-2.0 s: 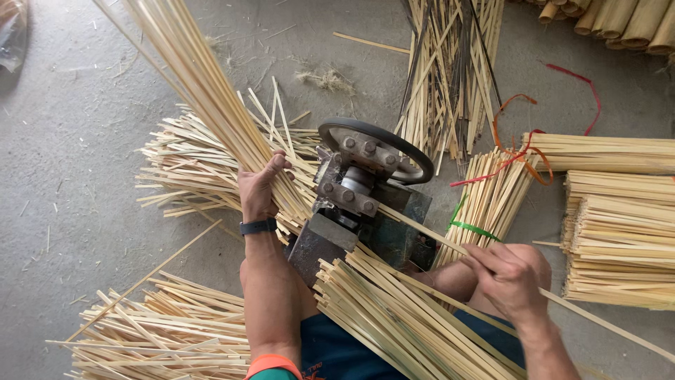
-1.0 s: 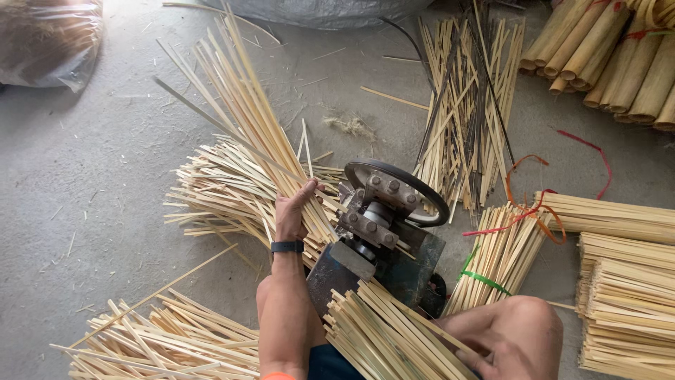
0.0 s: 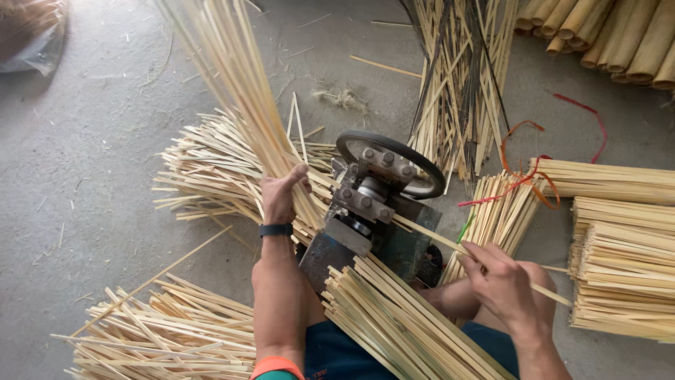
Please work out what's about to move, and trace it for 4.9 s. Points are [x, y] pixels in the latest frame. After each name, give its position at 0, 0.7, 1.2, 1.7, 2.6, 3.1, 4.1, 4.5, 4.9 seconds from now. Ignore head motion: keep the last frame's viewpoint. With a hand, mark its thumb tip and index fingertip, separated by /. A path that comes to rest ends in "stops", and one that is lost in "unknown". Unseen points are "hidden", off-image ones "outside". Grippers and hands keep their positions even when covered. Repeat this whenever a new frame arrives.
bunch of thin split bamboo strips: [251, 111] [243, 135] [252, 125] [255, 126] [194, 329] [199, 300] [206, 290] stops
single flat bamboo strip: hidden [506, 326] [459, 253] [223, 126] hidden hidden hidden hidden hidden
single flat bamboo strip: hidden hidden hidden hidden hidden hidden [469, 333] [516, 298] [460, 258]
left hand: [301, 164]/[289, 158] [284, 165]/[277, 161] [299, 165]/[284, 156] [302, 164]/[295, 157] [193, 328]/[196, 324] [228, 296]/[226, 299] [237, 261]/[229, 258] [278, 210]/[271, 202] [314, 169]/[321, 166]
right hand: [462, 262]/[462, 250] [489, 324]/[484, 316] [470, 270]/[476, 257] [439, 336]/[439, 328] [425, 325]/[428, 320] [428, 329]/[431, 324] [455, 327]/[453, 317] [488, 285]/[488, 272] [475, 271]/[475, 259]

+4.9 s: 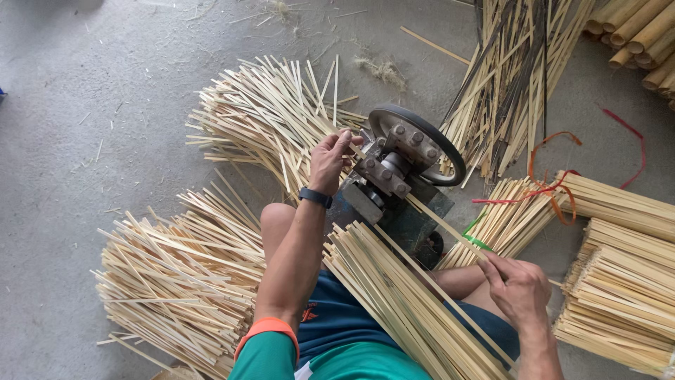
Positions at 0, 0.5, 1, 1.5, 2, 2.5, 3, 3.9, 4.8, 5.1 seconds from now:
bunch of thin split bamboo strips: hidden hidden [299, 95] [311, 100] [302, 96] [314, 93] [286, 89] [308, 84] [305, 82] [303, 79]
single flat bamboo strip: [469, 246] [259, 75] hidden hidden hidden hidden hidden hidden hidden hidden
single flat bamboo strip: hidden [481, 306] [448, 230] [299, 97] hidden hidden hidden hidden hidden hidden
single flat bamboo strip: hidden hidden hidden [460, 310] [515, 296] [324, 122] hidden hidden hidden hidden
single flat bamboo strip: hidden hidden hidden hidden hidden [454, 312] [516, 293] [269, 72] hidden hidden
single flat bamboo strip: hidden hidden hidden hidden hidden hidden hidden [514, 331] [416, 207] [257, 65]
left hand: [346, 133]/[353, 132] [333, 124]/[342, 125] [332, 133]/[336, 136] [326, 122]/[338, 126] [319, 126]/[326, 132] [334, 120]/[340, 130] [306, 119]/[315, 127] [328, 117]/[335, 126] [338, 126]/[337, 130] [329, 121]/[332, 127]
right hand: [481, 260]/[484, 249] [480, 304]/[476, 296] [464, 251]/[465, 242] [453, 300]/[453, 292] [478, 270]/[481, 261] [445, 302]/[445, 299] [491, 273]/[490, 269] [456, 301]/[465, 290] [477, 269]/[488, 256] [468, 292]/[466, 289]

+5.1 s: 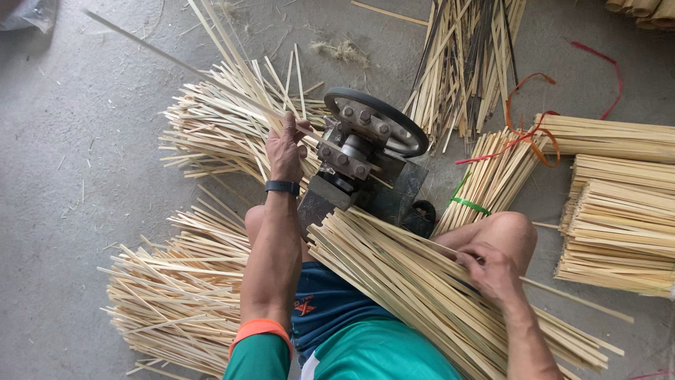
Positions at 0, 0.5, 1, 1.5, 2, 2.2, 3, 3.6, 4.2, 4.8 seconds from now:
bunch of thin split bamboo strips: [251, 79] [231, 86] [251, 81] [229, 89] [246, 87] [249, 86] [223, 90] [253, 85] [216, 91] [253, 86]
single flat bamboo strip: [496, 268] [459, 218] [199, 68] hidden hidden hidden hidden hidden hidden hidden
single flat bamboo strip: hidden hidden hidden [495, 263] [490, 249] [408, 195] hidden hidden hidden hidden
single flat bamboo strip: hidden hidden hidden hidden hidden hidden [503, 252] [208, 79] hidden hidden
single flat bamboo strip: hidden hidden hidden hidden hidden hidden hidden [472, 279] [524, 267] [489, 249]
left hand: [286, 115]/[292, 121] [272, 117]/[274, 124] [286, 113]/[291, 117] [258, 110]/[264, 117] [288, 122]/[288, 122] [291, 122]/[291, 123] [259, 114]/[265, 123] [284, 117]/[288, 121] [250, 117]/[260, 121] [293, 118]/[291, 116]
right hand: [458, 258]/[457, 255] [452, 231]/[454, 215] [451, 263]/[452, 259] [489, 270]/[488, 261] [482, 244]/[480, 238] [467, 231]/[472, 220] [481, 246]/[482, 236] [448, 271]/[449, 266] [505, 263]/[506, 255] [454, 232]/[456, 221]

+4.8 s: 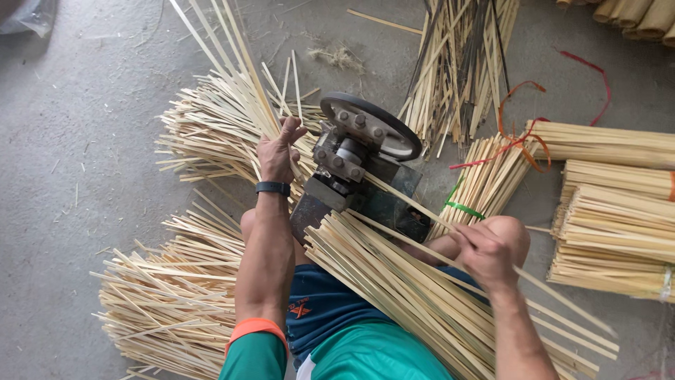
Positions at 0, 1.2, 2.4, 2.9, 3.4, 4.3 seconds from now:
bunch of thin split bamboo strips: [250, 90] [237, 87] [231, 96] [246, 97] [253, 95] [228, 89]
single flat bamboo strip: hidden hidden [495, 273] [507, 259] [459, 230] hidden
left hand: [290, 121]/[288, 119] [277, 118]/[278, 120] [259, 121]/[263, 127] [285, 132]/[279, 130] [293, 131]/[285, 126] [262, 118]/[269, 124]
right hand: [450, 234]/[452, 224] [462, 235]/[463, 227] [488, 271]/[485, 267] [491, 246]/[492, 240] [450, 231]/[449, 224] [474, 253]/[472, 244]

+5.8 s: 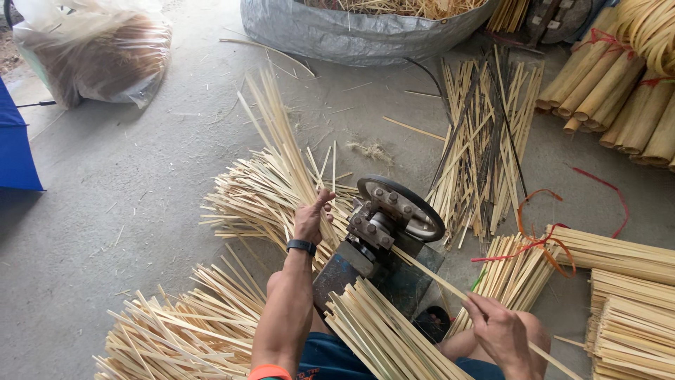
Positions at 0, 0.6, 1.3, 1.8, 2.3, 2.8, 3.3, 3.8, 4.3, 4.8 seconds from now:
bunch of thin split bamboo strips: [290, 158] [288, 153] [267, 164] [287, 159] [302, 155] [291, 156] [284, 159] [295, 154] [296, 157] [276, 159]
single flat bamboo strip: [485, 312] [247, 142] hidden hidden hidden hidden hidden hidden hidden hidden
single flat bamboo strip: hidden hidden hidden [510, 339] [360, 225] hidden hidden hidden hidden hidden
single flat bamboo strip: hidden hidden hidden hidden hidden hidden [513, 338] [490, 322] [335, 205] hidden
left hand: [323, 190]/[326, 192] [322, 187]/[326, 192] [300, 185]/[305, 193] [323, 193]/[318, 189] [330, 190]/[334, 196] [316, 185]/[322, 190] [315, 191]/[317, 192] [329, 192]/[328, 189] [327, 189]/[333, 194] [311, 185]/[317, 194]
right hand: [466, 307]/[466, 299] [452, 362]/[453, 354] [467, 361]/[471, 358] [479, 319]/[482, 317] [479, 328]/[467, 330] [466, 364]/[466, 363] [526, 344]/[525, 340] [494, 326]/[492, 317] [454, 365]/[455, 359] [506, 343]/[509, 335]

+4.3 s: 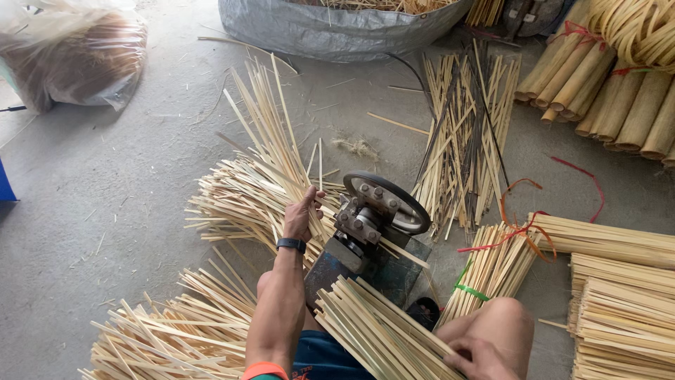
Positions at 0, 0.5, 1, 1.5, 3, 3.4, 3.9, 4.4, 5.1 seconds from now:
bunch of thin split bamboo strips: [281, 156] [260, 159] [274, 157] [274, 154] [265, 159] [256, 168] [274, 164] stops
single flat bamboo strip: hidden [495, 327] [462, 296] hidden hidden hidden hidden hidden hidden
single flat bamboo strip: hidden hidden hidden hidden [488, 322] [484, 324] [476, 313] [452, 284] hidden
left hand: [313, 187]/[319, 192] [297, 184]/[303, 193] [310, 190]/[311, 190] [306, 184]/[313, 189] [299, 185]/[304, 188] [291, 182]/[295, 187] [313, 194]/[309, 191] [318, 194]/[318, 192] [309, 190]/[313, 193]
right hand: [445, 355]/[446, 349] [493, 330]/[495, 322] [473, 317]/[478, 306] [462, 351]/[463, 342] [483, 322]/[485, 317] [485, 325]/[485, 317] [473, 314]/[473, 306] [453, 298]/[456, 283] [444, 364]/[442, 356]

